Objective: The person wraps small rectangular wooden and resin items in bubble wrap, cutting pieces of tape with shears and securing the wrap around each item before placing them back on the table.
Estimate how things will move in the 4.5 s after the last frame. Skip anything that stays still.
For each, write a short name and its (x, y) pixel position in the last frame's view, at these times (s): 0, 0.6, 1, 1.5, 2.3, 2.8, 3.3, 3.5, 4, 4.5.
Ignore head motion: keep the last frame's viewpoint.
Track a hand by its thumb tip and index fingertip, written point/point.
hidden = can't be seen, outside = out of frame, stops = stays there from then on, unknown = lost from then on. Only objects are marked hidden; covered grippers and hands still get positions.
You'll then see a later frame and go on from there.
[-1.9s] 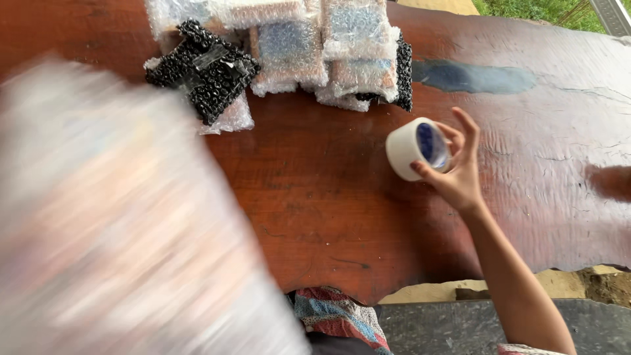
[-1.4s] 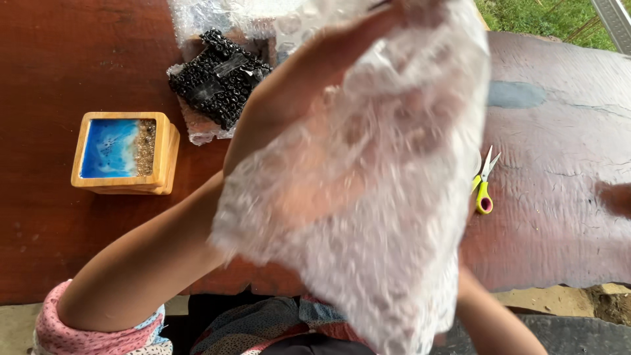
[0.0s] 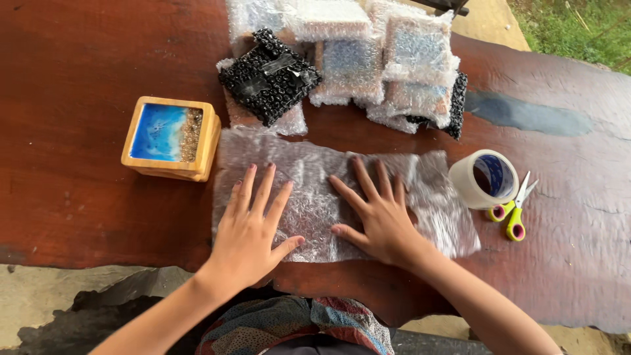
clear bubble wrap sheet: (340, 202) (343, 203) (334, 208) (334, 208) (334, 208) (334, 208) (363, 217) (385, 207) (407, 185) (328, 182)
square wood and blue resin coaster: (169, 135) (169, 135) (172, 133) (264, 208) (255, 188) (297, 201) (297, 200) (301, 198) (349, 190) (351, 191)
left hand: (303, 233)/(288, 181) (290, 223)/(266, 163) (207, 151)/(124, 98) (292, 265)/(212, 179) (224, 206)/(221, 186) (267, 220)/(264, 196) (286, 235)/(290, 219) (294, 232)/(298, 213) (340, 225)/(348, 207) (290, 173)/(276, 142)
right hand: (330, 230)/(332, 177) (331, 233)/(332, 177) (331, 226)/(333, 177) (284, 261)/(263, 178) (261, 231)/(273, 158) (381, 248)/(392, 208) (406, 250)/(415, 235) (445, 226)/(433, 202) (426, 199)/(415, 174) (313, 238)/(315, 184)

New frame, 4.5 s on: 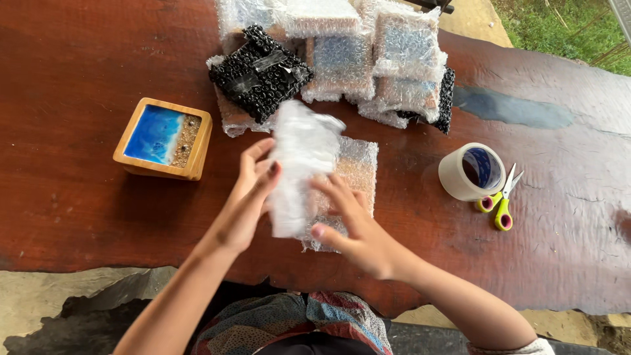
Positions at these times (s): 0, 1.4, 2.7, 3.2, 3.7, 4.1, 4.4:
clear bubble wrap sheet: (323, 177) (291, 186) (373, 172) (376, 169) (380, 172) (382, 156) (370, 122)
square wood and blue resin coaster: (345, 187) (345, 188) (390, 172) (384, 172) (384, 175) (374, 162) (376, 141)
left hand: (284, 170)/(269, 141) (352, 251)/(317, 179) (367, 172)/(353, 130) (355, 177)/(343, 134) (356, 182)/(351, 141) (370, 189)/(356, 130) (353, 180)/(375, 142)
right hand: (309, 234)/(309, 181) (390, 198)/(387, 179) (416, 190)/(399, 167) (407, 172)/(390, 163) (401, 168)/(387, 164) (397, 160)/(412, 147) (385, 198)/(376, 150)

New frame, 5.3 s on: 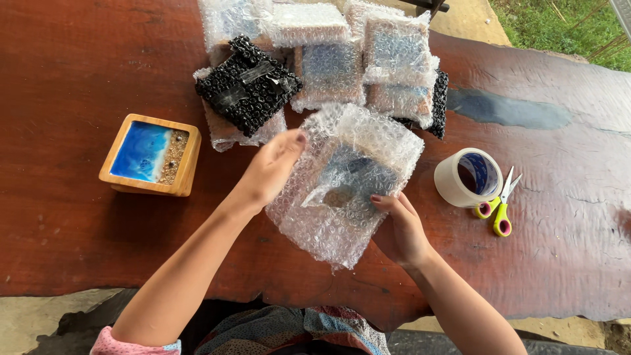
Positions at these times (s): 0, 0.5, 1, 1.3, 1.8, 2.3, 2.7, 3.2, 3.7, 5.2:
roll of clear packing tape: (468, 178) (468, 178) (468, 178) (468, 178) (468, 178) (468, 178) (468, 178) (468, 178) (467, 172) (341, 135)
clear bubble wrap sheet: (345, 182) (345, 178) (343, 181) (344, 181) (329, 155) (329, 170) (330, 172) (328, 168) (332, 169) (329, 192)
square wood and blue resin coaster: (355, 179) (358, 176) (347, 179) (347, 178) (329, 158) (329, 164) (329, 166) (328, 163) (331, 165) (331, 181)
left hand: (301, 140)/(306, 137) (293, 134)/(302, 148) (323, 163)/(338, 160) (323, 163)/(352, 161) (319, 133)/(311, 136) (334, 165)/(307, 145) (333, 163)/(310, 149) (358, 218)/(339, 155) (358, 232)/(336, 155) (349, 174)/(312, 109)
right hand: (378, 198)/(374, 191) (387, 190)/(374, 187) (382, 178)/(366, 171) (371, 176)/(362, 163) (363, 146)/(365, 131) (354, 170)/(348, 142) (349, 171)/(344, 144) (331, 186)/(343, 142) (440, 190)/(463, 169) (379, 152)/(384, 146)

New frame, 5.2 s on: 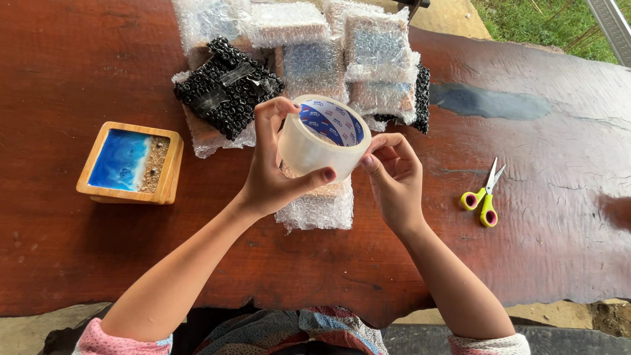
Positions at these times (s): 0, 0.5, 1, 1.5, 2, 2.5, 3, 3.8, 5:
roll of clear packing tape: (323, 138) (323, 139) (317, 134) (334, 157) (346, 175) (336, 184) (330, 179) (327, 232) (314, 243)
left hand: (334, 177)/(293, 113) (327, 165)/(293, 104) (324, 162)/(287, 97) (345, 200)/(313, 150) (349, 212)/(328, 187) (360, 220)/(329, 206) (352, 213)/(322, 199) (335, 254)/(332, 238) (322, 218)/(344, 172)
right hand: (364, 152)/(369, 147) (363, 152)/(366, 147) (371, 144)/(362, 140) (391, 143)/(380, 144) (385, 140)/(379, 145) (373, 141)/(368, 148) (396, 142)/(391, 148) (381, 147)/(373, 150) (349, 150)/(348, 149)

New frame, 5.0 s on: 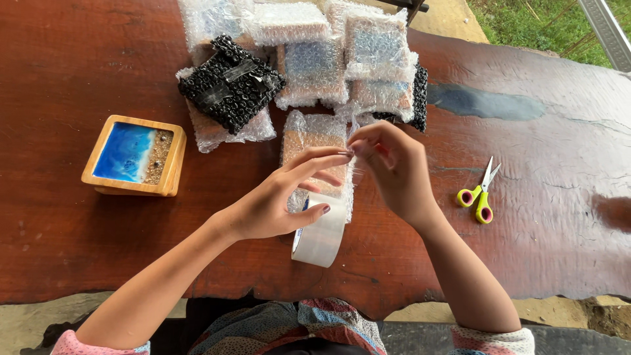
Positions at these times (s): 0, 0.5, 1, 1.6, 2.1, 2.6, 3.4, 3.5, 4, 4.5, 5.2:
roll of clear packing tape: (319, 230) (318, 228) (319, 228) (316, 232) (316, 232) (317, 234) (318, 236) (319, 236) (319, 233) (319, 235) (216, 192)
yellow-handled scissors: (482, 189) (481, 189) (455, 197) (390, 191) (389, 189) (396, 193) (479, 198) stops
short piece of clear tape: hidden hidden hidden hidden hidden (356, 166) (357, 169) (359, 169) (354, 164) (365, 169) (368, 119)
left hand: (326, 208)/(347, 164) (323, 206)/(345, 156) (323, 208)/(343, 159) (324, 215)/(343, 163) (324, 217)/(343, 164) (324, 220)/(343, 164) (325, 221)/(343, 166) (327, 221)/(345, 165) (328, 218)/(341, 162) (336, 274)/(327, 190) (231, 211)/(262, 135)
right hand: (353, 143)/(352, 143) (464, 197)/(486, 202) (463, 228)/(450, 207) (405, 240)/(390, 198) (396, 224)/(393, 199) (402, 249)/(409, 206) (441, 179)/(443, 153) (401, 175)/(396, 145) (355, 173)/(352, 149) (374, 171)/(372, 154) (364, 157)/(350, 148)

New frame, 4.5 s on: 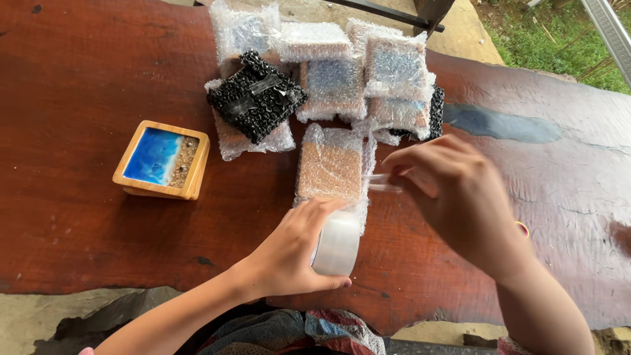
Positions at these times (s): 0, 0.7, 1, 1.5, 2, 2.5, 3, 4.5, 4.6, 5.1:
roll of clear packing tape: (333, 244) (234, 196) stops
clear bubble wrap sheet: (333, 173) (333, 173) (333, 173) (349, 187) (346, 188) (347, 188) (346, 189) (350, 194) stops
square wood and blue resin coaster: (329, 172) (329, 172) (329, 172) (346, 181) (344, 182) (344, 181) (343, 181) (349, 186) stops
short piece of clear tape: (383, 182) (385, 133) (382, 131) (364, 142) (365, 156) (351, 174) (354, 182) (357, 169) stops
left hand: (347, 284)/(343, 200) (246, 216)/(281, 144) (315, 197)/(313, 167) (332, 201)/(341, 178) (344, 230)/(354, 209) (343, 235)/(353, 210) (343, 239)/(356, 206) (361, 174)/(347, 172) (361, 169)/(345, 172) (358, 164)/(336, 170)
right hand: (391, 184)/(389, 168) (379, 171)/(366, 161) (370, 168)/(367, 167) (355, 180)/(356, 175) (367, 174)/(372, 149) (361, 181)/(363, 164) (358, 185)/(356, 176) (361, 173)/(367, 163) (363, 173)/(370, 165) (363, 173)/(371, 168)

